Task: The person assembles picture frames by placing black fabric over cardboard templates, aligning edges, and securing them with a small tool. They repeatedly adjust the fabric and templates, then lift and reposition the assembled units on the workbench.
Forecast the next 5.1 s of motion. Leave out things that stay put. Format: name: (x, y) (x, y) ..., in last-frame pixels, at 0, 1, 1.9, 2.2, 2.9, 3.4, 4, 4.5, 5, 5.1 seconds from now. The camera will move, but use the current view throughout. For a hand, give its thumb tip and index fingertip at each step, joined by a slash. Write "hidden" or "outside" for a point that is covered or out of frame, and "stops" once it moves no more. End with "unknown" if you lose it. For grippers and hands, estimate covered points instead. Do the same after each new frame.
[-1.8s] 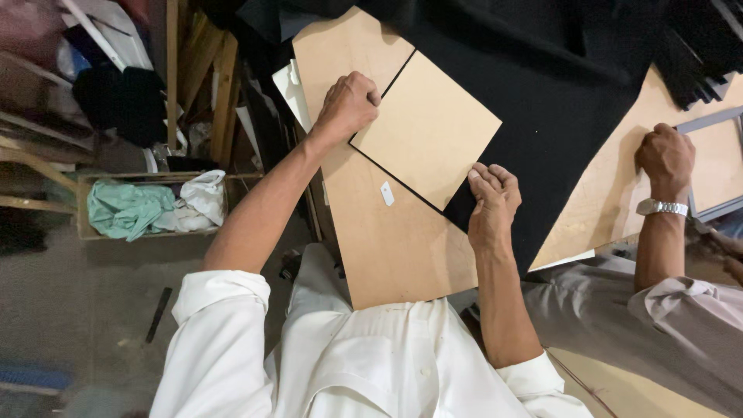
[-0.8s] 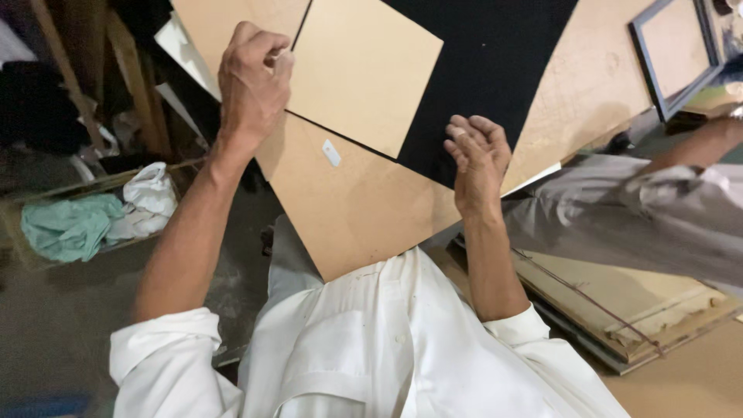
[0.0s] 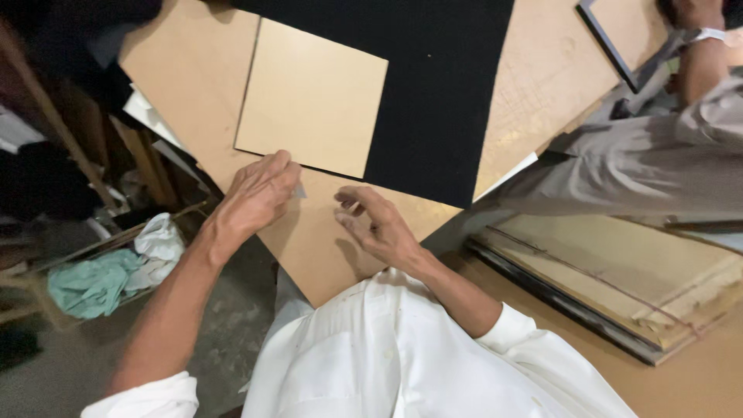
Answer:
small metal cutting blade: (298, 189) (391, 152) (377, 143) (413, 121) (276, 4) (263, 16) stops
left hand: (286, 194)/(294, 180) (272, 138)/(266, 112) (247, 121)/(244, 105) (262, 108)/(240, 84) (359, 108)/(285, 42) (359, 108)/(276, 44) (360, 112)/(276, 40) stops
right hand: (339, 218)/(340, 193) (390, 156)/(390, 156) (376, 151)/(377, 151) (406, 126)/(405, 124) (288, 8)/outside (274, 13)/(265, 6) (286, 22)/(272, 14) (277, 14)/(270, 12) (285, 22)/(277, 13) (282, 22)/(278, 15)

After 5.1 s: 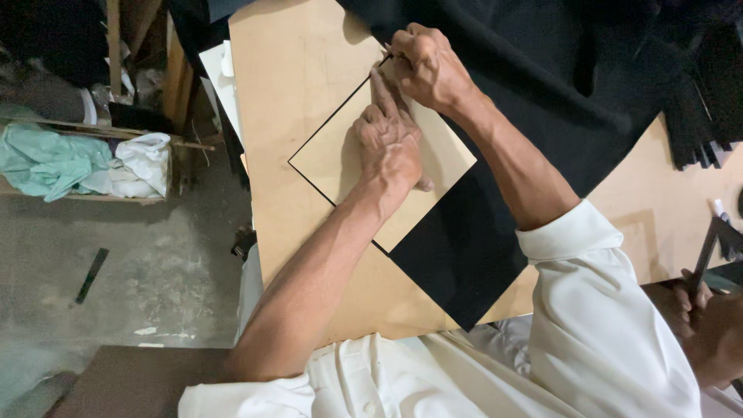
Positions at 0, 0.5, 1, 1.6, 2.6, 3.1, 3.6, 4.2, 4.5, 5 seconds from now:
small metal cutting blade: (387, 50) (418, 88) (461, 144) (478, 160) (451, 292) (478, 171) (473, 172) (461, 182) (374, 274) (339, 287)
left hand: (425, 193)/(387, 81) (424, 192)/(386, 85) (425, 191)/(384, 85) (426, 194)/(385, 84) (415, 194)/(442, 157) (355, 245)/(443, 168) (355, 252)/(447, 163) (355, 249)/(447, 165) (357, 250)/(445, 164) (363, 235)/(416, 169)
right hand: (403, 64)/(404, 57) (435, 103)/(431, 96) (473, 154)/(471, 154) (494, 172)/(488, 175) (448, 292)/(454, 286) (479, 178)/(473, 177) (473, 179)/(468, 181) (458, 190)/(458, 192) (372, 280)/(372, 284) (340, 293)/(347, 288)

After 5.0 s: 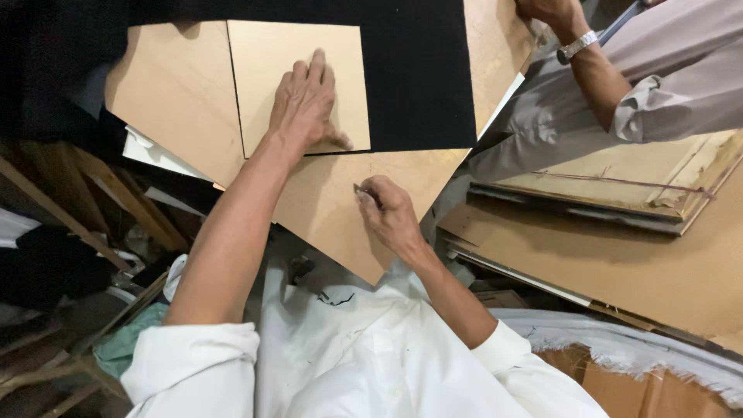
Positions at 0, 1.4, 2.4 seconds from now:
large black fabric sheet: (406, 41) outside outside
left hand: (345, 151)/(326, 69) (313, 83)/(302, 60) outside
right hand: (364, 193)/(365, 186) (403, 26)/outside (386, 21)/outside

